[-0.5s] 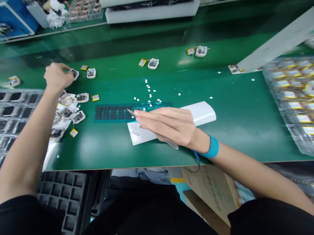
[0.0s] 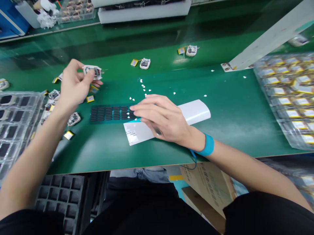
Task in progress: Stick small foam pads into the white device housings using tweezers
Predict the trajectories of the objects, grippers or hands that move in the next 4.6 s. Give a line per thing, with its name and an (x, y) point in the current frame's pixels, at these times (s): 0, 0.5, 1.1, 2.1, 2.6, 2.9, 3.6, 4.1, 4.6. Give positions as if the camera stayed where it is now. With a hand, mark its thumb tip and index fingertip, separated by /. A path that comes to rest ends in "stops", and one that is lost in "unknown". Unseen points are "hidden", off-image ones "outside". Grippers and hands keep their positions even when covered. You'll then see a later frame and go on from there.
metal tweezers: (152, 126) (149, 122) (143, 138) (150, 127) (149, 135) (147, 122) (143, 141) (145, 122) (164, 107)
white device housing with battery: (92, 72) (128, 116) (128, 122) (127, 123) (128, 126) (127, 122) (128, 125) stops
left hand: (102, 72)/(95, 74) (138, 116)/(139, 109) (134, 121)/(140, 116) (140, 120)/(137, 123) (139, 121)/(138, 128) (139, 118)/(134, 118) (136, 124)/(131, 123) (133, 128)/(131, 127) (138, 127)/(134, 127)
right hand: (144, 117)/(136, 114) (140, 116)/(139, 113) (145, 120)/(140, 121) (141, 119)/(136, 117) (146, 118)/(138, 119) (150, 112)/(136, 109) (144, 130)/(136, 120) (134, 126)/(137, 125) (149, 94)/(154, 122)

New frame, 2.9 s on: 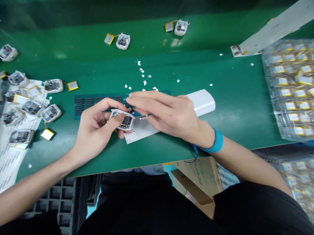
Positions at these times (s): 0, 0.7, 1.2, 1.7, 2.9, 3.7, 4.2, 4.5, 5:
metal tweezers: (146, 117) (141, 140) (144, 117) (171, 99) (150, 105) (164, 89) (161, 91) (160, 91) (165, 92)
white device housing with battery: (122, 120) (124, 123) (126, 128) (125, 125) (123, 131) (131, 121) (130, 121) (129, 120) (128, 119)
left hand: (136, 113)/(130, 112) (133, 120)/(126, 119) (129, 124)/(127, 124) (135, 122)/(130, 123) (125, 132)/(135, 135) (141, 134)/(147, 114) (141, 134)/(146, 112) (140, 131)/(143, 111) (136, 119)/(139, 107)
right hand: (150, 104)/(132, 100) (143, 127)/(133, 114) (131, 123)/(134, 120) (152, 80)/(156, 117) (138, 110)/(146, 116) (152, 86)/(150, 102) (148, 86)/(149, 102) (147, 84)/(149, 102) (156, 87)/(151, 100)

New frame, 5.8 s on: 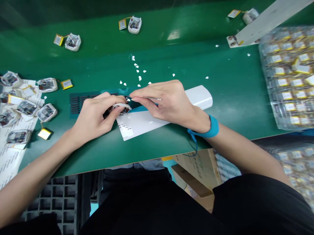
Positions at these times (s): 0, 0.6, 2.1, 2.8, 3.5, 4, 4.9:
metal tweezers: (147, 99) (160, 90) (141, 128) (144, 121) (151, 110) (156, 125) (149, 111)
white device housing with battery: (121, 108) (95, 86) (100, 95) (101, 94) (99, 90) (66, 80) outside
white device housing with battery: (73, 42) (73, 42) (73, 42) (73, 42) (73, 42) (73, 42) (74, 60)
left hand: (127, 107)/(133, 107) (100, 87)/(103, 89) (113, 96)/(102, 105) (117, 94)/(108, 84) (119, 99)/(107, 80) unknown
right hand: (138, 96)/(133, 98) (150, 90)/(138, 87) (137, 128)/(125, 128) (135, 120)/(122, 119) (139, 110)/(126, 110) (138, 115)/(134, 121) (135, 108)/(137, 107)

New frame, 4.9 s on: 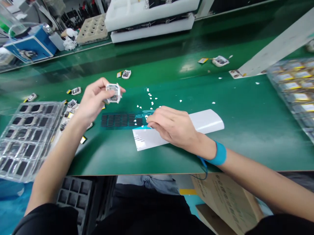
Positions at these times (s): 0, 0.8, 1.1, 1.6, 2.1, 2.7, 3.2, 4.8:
metal tweezers: (159, 127) (157, 135) (157, 143) (162, 129) (164, 127) (156, 141) (149, 145) (163, 115)
white device housing with battery: (113, 93) (134, 124) (131, 125) (132, 126) (136, 128) (135, 127) (134, 129) (134, 136)
left hand: (121, 90)/(111, 91) (146, 120)/(135, 119) (148, 123)/(134, 123) (146, 124)/(145, 122) (147, 126)/(147, 123) (146, 126)/(141, 123) (144, 128)/(137, 131) (143, 139)/(145, 142)
right hand: (148, 124)/(150, 124) (150, 124)/(147, 123) (150, 127)/(143, 125) (155, 120)/(146, 123) (163, 114)/(148, 112) (156, 127)/(146, 122) (151, 133)/(141, 124) (153, 105)/(158, 129)

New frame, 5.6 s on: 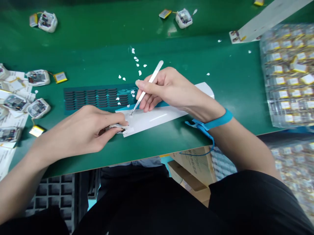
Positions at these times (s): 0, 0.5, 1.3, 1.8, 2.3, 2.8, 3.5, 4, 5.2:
metal tweezers: (147, 87) (162, 70) (159, 75) (156, 77) (149, 91) (164, 89) (147, 124) (148, 130) (147, 114)
white device housing with battery: (125, 116) (132, 111) (128, 114) (107, 90) (125, 107) (63, 51) (96, 84) (102, 91) outside
right hand: (133, 83)/(140, 101) (146, 71)/(144, 90) (137, 86)/(143, 98) (138, 86)/(144, 101) (135, 94)/(128, 98) (144, 84)/(131, 84) (129, 114)/(121, 118) (129, 117)/(122, 122) (137, 106)/(127, 102)

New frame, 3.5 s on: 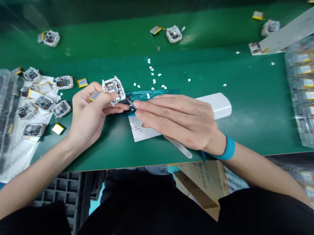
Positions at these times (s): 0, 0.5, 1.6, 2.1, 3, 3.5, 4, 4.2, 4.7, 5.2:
metal tweezers: (161, 131) (161, 137) (161, 121) (159, 120) (165, 107) (157, 122) (151, 136) (146, 137) (154, 116) (142, 111)
white device housing with battery: (114, 90) (119, 97) (48, 44) stops
white device housing with battery: (51, 38) (51, 38) (51, 38) (83, 63) (129, 101) (133, 118) (132, 120) (133, 121) (130, 121) (130, 119)
left hand: (122, 93)/(111, 98) (127, 99)/(117, 104) (65, 44)/(60, 38) unknown
right hand: (143, 120)/(135, 123) (143, 123)/(136, 127) (151, 113)/(143, 109) (149, 111)/(141, 108) (153, 114)/(146, 102) (151, 117)/(145, 118) (157, 116)/(141, 116) (159, 118)/(140, 119) (154, 109)/(144, 109) (162, 100)/(143, 96)

